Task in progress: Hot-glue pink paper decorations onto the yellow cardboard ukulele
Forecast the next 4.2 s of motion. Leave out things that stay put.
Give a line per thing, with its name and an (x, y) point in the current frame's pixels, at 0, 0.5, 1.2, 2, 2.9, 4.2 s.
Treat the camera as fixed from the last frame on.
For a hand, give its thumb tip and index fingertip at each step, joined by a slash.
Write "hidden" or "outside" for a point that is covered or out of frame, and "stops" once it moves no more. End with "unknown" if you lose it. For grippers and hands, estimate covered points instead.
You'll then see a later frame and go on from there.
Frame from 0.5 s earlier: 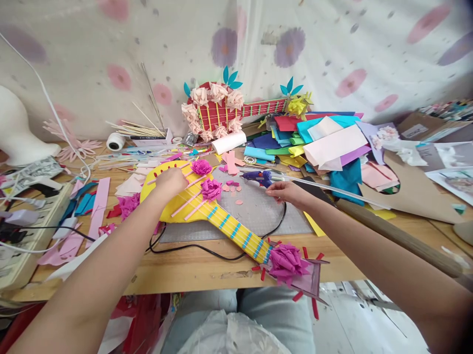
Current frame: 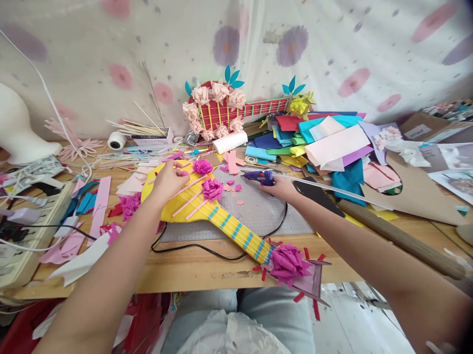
blue hot glue gun: (261, 177) (265, 165) (234, 159) (224, 163) (219, 164) (258, 175)
small pink paper decoration: (181, 173) (188, 176) (196, 179) (197, 183) (198, 183) (183, 177)
left hand: (188, 178)/(184, 169) (193, 178)/(192, 178) (198, 181)/(191, 171) (199, 185)/(189, 170) (199, 188)/(189, 171) (185, 179)/(175, 168)
right hand: (259, 186)/(264, 183) (259, 175)/(259, 175) (228, 173)/(234, 176) (220, 177)/(229, 179) (216, 177)/(225, 177) (256, 184)/(260, 184)

